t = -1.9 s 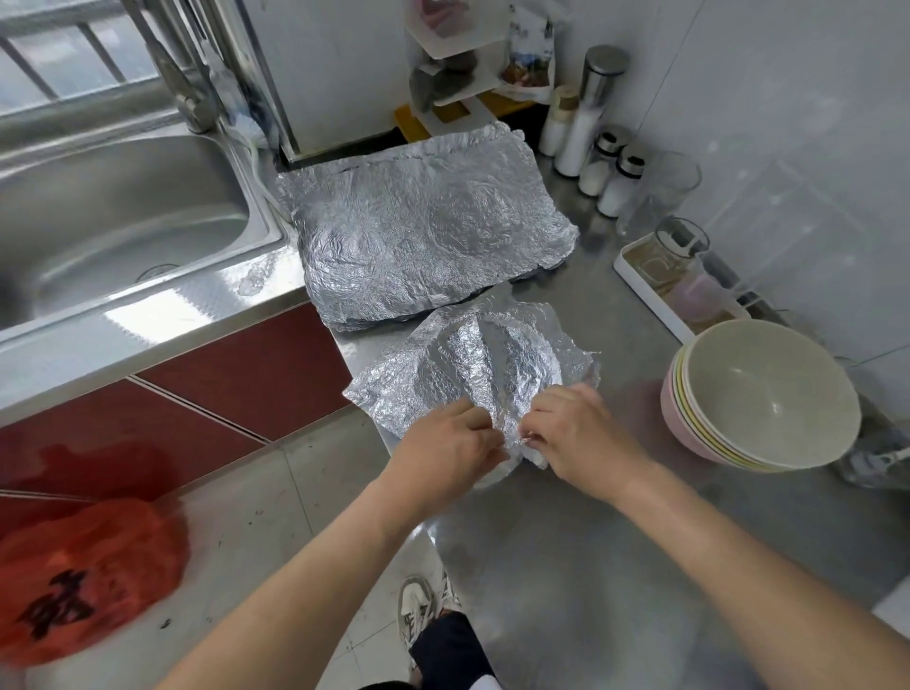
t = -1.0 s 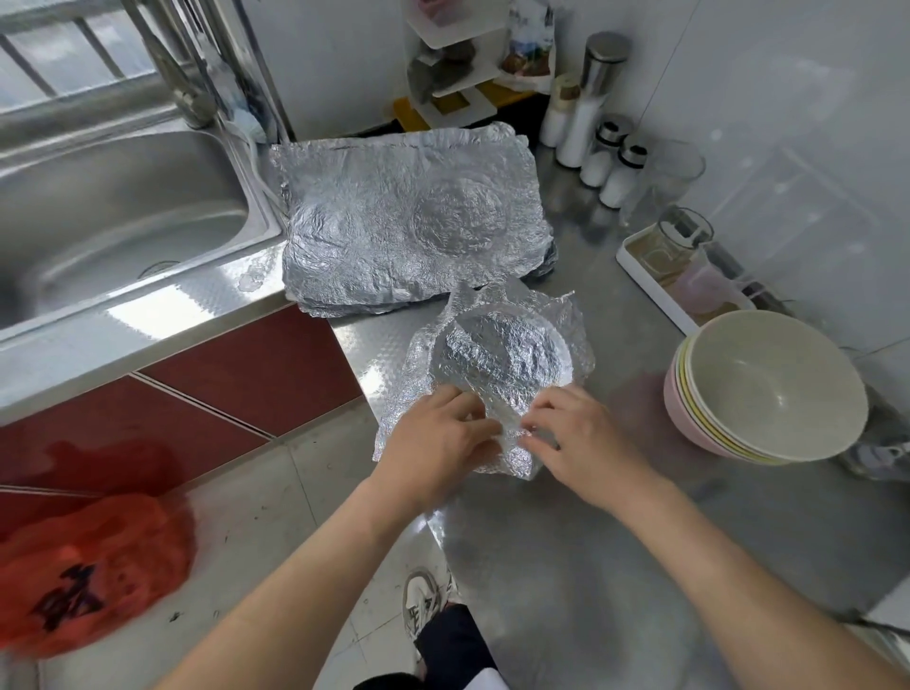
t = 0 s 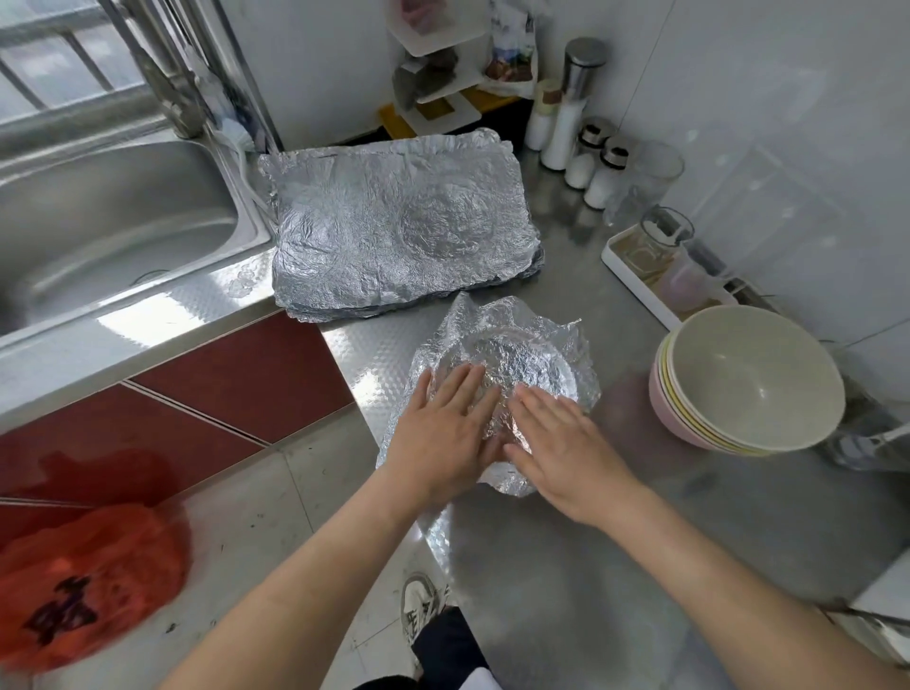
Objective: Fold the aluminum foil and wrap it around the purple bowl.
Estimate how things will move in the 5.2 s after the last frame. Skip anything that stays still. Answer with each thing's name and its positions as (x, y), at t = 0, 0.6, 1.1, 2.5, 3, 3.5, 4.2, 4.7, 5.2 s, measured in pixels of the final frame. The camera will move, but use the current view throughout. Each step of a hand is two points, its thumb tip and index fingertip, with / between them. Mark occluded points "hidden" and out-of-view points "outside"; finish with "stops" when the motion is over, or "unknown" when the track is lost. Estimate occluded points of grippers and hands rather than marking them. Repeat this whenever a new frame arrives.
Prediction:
foil-covered bowl: (505, 384) (507, 402) (507, 400) (508, 394) (503, 396) (511, 398) (500, 396) (497, 406) (492, 404)
left hand: (507, 428)/(497, 377) (487, 470)/(479, 464) (501, 464)/(488, 473) (493, 452)/(493, 429) (482, 467)/(474, 478) (527, 482)/(523, 468) (537, 443)/(511, 384) (495, 434)/(487, 405) (487, 480)/(481, 472)
right hand: (502, 443)/(509, 396) (508, 487)/(513, 469) (519, 473)/(521, 476) (505, 451)/(505, 432) (529, 466)/(521, 476) (536, 484)/(535, 472) (556, 419)/(554, 380) (557, 409)/(561, 378) (488, 479)/(499, 478)

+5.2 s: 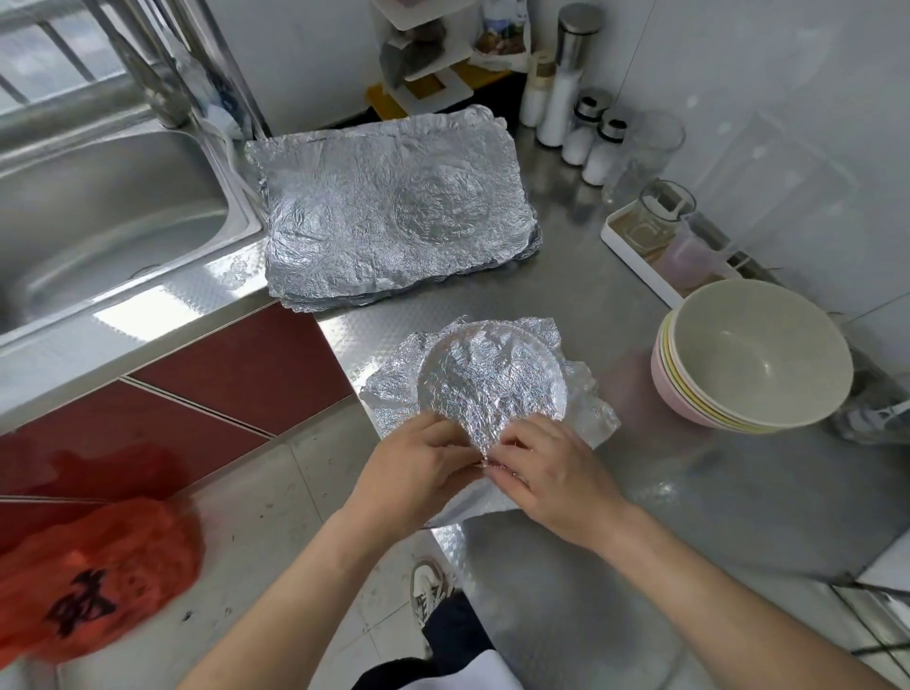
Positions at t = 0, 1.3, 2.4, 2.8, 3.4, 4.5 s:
foil-covered bowl: (491, 388) (476, 375) (473, 377) (474, 376) (480, 384) (488, 394)
left hand: (487, 465)/(481, 457) (520, 450)/(513, 435) (526, 432)/(521, 435) (532, 429)/(528, 431) (446, 359)/(442, 330) (449, 369)/(437, 335)
right hand: (488, 464)/(499, 463) (550, 424)/(533, 410) (546, 384)/(534, 381) (552, 384)/(542, 410) (539, 376)/(542, 362) (544, 345)/(543, 333)

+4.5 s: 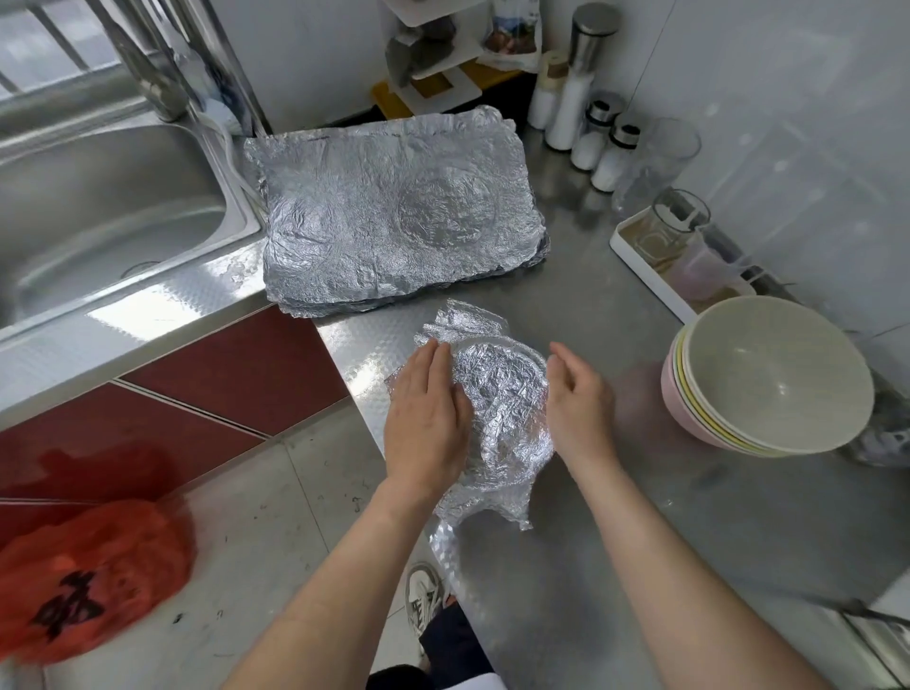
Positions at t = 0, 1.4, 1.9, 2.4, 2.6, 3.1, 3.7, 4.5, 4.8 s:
foil-covered bowl: (493, 410) (482, 444) (483, 451) (477, 456) (473, 456) (481, 414) (478, 415) (480, 419) (479, 422)
left hand: (454, 384)/(441, 347) (463, 357)/(463, 354) (465, 368)/(471, 329) (465, 369)/(459, 387) (468, 365)/(458, 383) (427, 349)/(417, 324) (415, 386)/(433, 332) (447, 346)/(448, 327) (467, 334)/(467, 334)
right hand: (553, 361)/(551, 347) (491, 357)/(487, 349) (484, 358)/(471, 352) (483, 366)/(472, 367) (485, 366)/(477, 364) (533, 361)/(521, 363) (528, 357)/(511, 368) (512, 353)/(503, 340) (494, 340)/(492, 319)

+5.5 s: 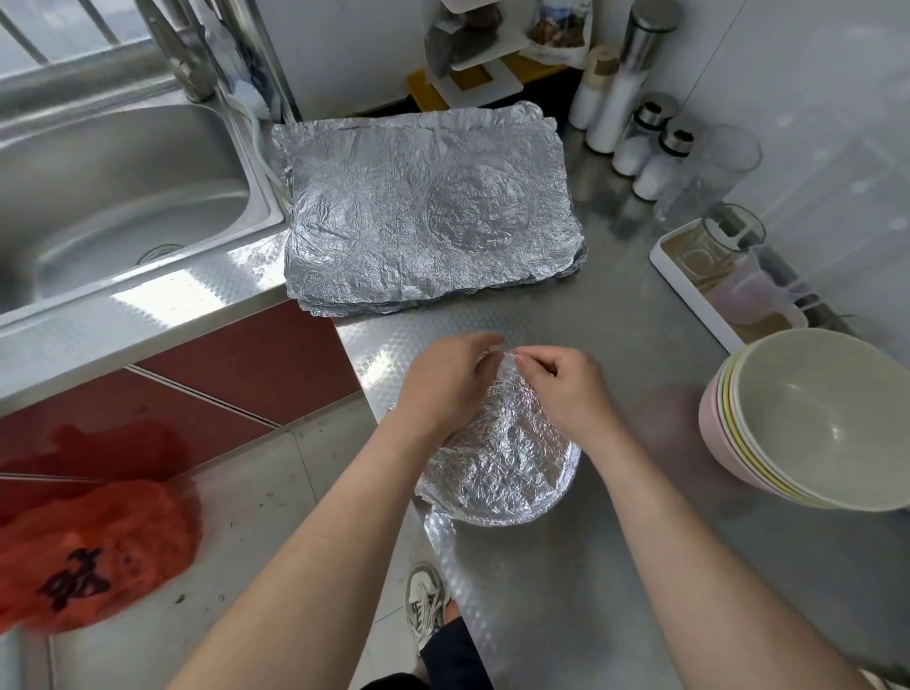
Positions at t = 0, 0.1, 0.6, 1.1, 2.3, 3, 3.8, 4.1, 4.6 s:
foil-covered bowl: (500, 444) (500, 439) (504, 417) (504, 425) (486, 431) (509, 440) (511, 447) (516, 449) (518, 434)
left hand: (498, 347)/(504, 335) (478, 349)/(483, 334) (429, 379)/(417, 349) (432, 397)/(390, 382) (433, 369)/(451, 387) (461, 372)/(448, 342) (480, 352)/(480, 375) (488, 358)/(487, 355) (465, 357)/(470, 389)
right hand: (517, 355)/(510, 346) (522, 355)/(517, 347) (560, 356)/(553, 352) (543, 351)/(531, 336) (536, 370)/(518, 368) (546, 374)/(540, 398) (515, 358)/(510, 340) (506, 354)/(488, 355) (578, 353)/(571, 346)

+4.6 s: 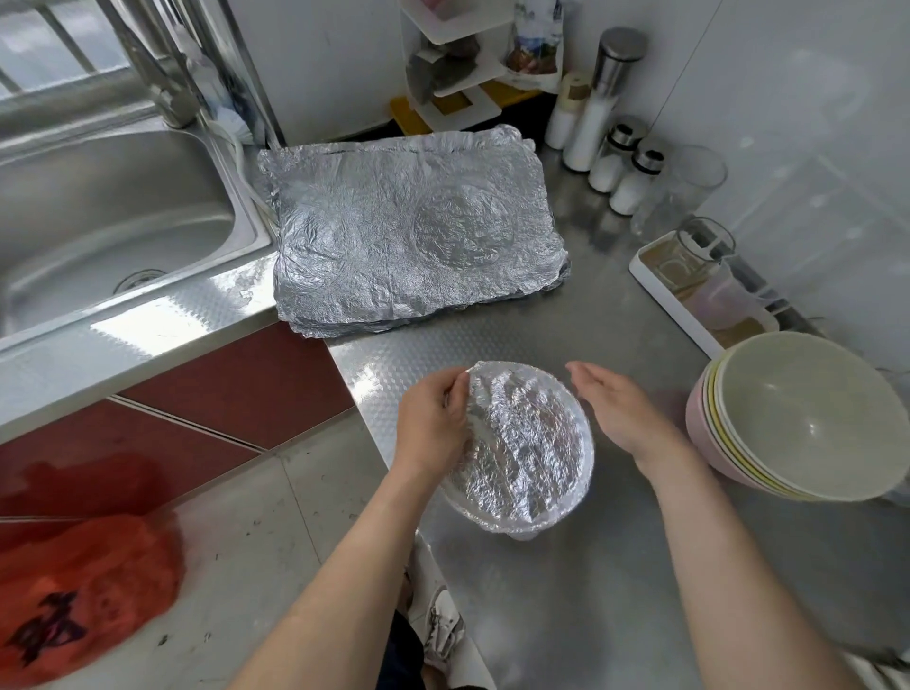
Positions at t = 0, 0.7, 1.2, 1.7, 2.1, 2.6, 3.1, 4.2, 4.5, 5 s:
foil-covered bowl: (518, 445) (515, 404) (508, 409) (501, 405) (503, 402) (515, 410) (518, 410) (534, 303) (509, 311) (388, 189)
stack of aluminum foil sheets: (414, 230) (414, 230) (414, 230) (414, 230) (414, 230) (414, 230) (413, 232) (432, 323) (510, 395) (510, 395)
single aluminum foil sheet: (415, 226) (415, 226) (415, 226) (415, 226) (415, 226) (415, 226) (415, 228) (437, 320) (511, 406) (511, 406)
left hand: (462, 372)/(467, 403) (431, 380)/(459, 391) (430, 365)/(416, 343) (422, 389)/(414, 371) (427, 362)/(441, 366) (433, 379)/(447, 403) (408, 336)/(413, 307) (439, 405)/(453, 401) (411, 355)/(432, 326) (324, 189)/(339, 218)
right hand: (570, 364)/(562, 357) (593, 400)/(570, 399) (602, 395)/(603, 386) (585, 381)/(593, 371) (567, 400)/(568, 385) (596, 380)/(573, 397) (594, 379)/(592, 409) (604, 301)/(592, 320) (596, 300)/(591, 328) (466, 143)/(470, 172)

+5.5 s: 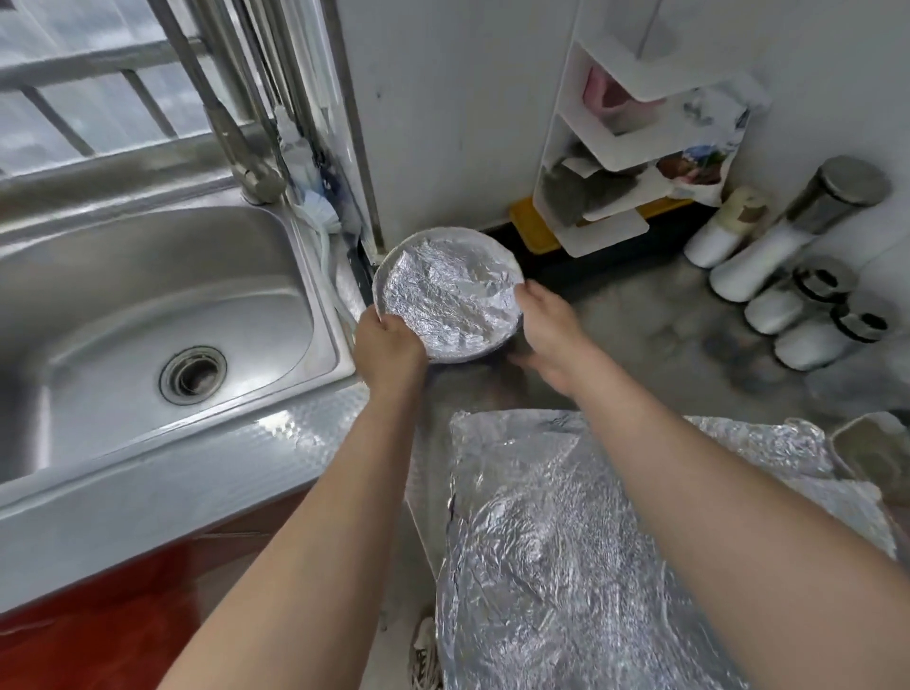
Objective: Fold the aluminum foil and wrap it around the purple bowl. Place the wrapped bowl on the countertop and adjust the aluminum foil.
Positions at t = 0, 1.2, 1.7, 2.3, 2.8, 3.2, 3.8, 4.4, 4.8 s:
foil-covered bowl: (449, 294) (467, 301) stops
single aluminum foil sheet: (611, 566) (634, 570) (617, 548) (661, 402) (644, 523) (587, 573) (604, 527) (601, 510) (646, 369)
left hand: (381, 313)/(394, 309) (494, 468)/(499, 420) (448, 458)/(456, 484) (594, 501)/(525, 445) (523, 565)/(519, 578) (486, 650)/(481, 638) outside/(510, 630) (500, 605)/(503, 619) (501, 688)/outside
right hand: (512, 285)/(498, 281) (625, 440)/(618, 401) (648, 428)/(643, 424) (885, 365)/(869, 376) (893, 574)/(900, 577) (818, 658)/(838, 657) outside outside outside

